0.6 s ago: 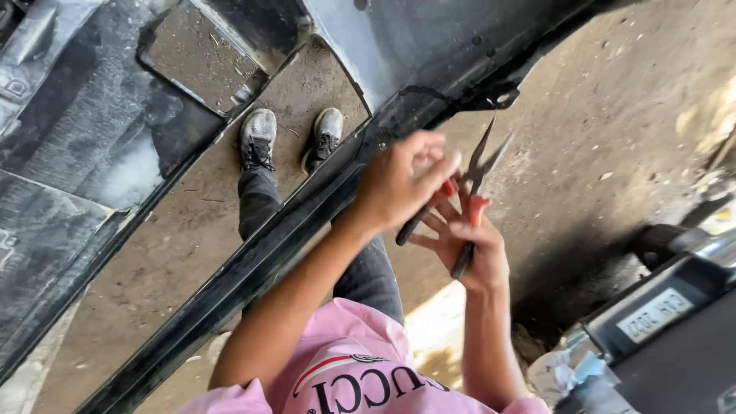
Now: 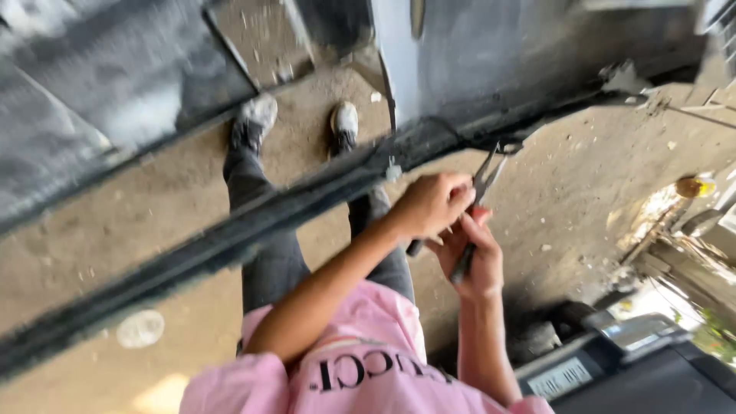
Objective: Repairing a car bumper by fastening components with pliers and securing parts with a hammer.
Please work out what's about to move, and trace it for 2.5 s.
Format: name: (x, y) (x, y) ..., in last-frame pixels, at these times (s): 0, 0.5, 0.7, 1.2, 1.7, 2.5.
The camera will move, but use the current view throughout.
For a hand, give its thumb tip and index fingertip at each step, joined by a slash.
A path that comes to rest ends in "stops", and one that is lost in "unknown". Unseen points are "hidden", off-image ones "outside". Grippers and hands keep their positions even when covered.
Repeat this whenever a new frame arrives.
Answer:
long-nose pliers with red and black handles: (474, 198) (465, 179) (467, 183) (465, 188) (459, 182) (456, 183)
left hand: (470, 189)/(466, 184) (473, 184)/(469, 181) (479, 179)/(466, 185) (480, 191)/(481, 153) (475, 187)/(484, 147) (479, 182)/(484, 148)
right hand: (467, 219)/(453, 199) (442, 198)/(440, 188) (451, 199)/(446, 190) (447, 203)/(450, 179) (441, 187)/(449, 166) (440, 197)/(446, 172)

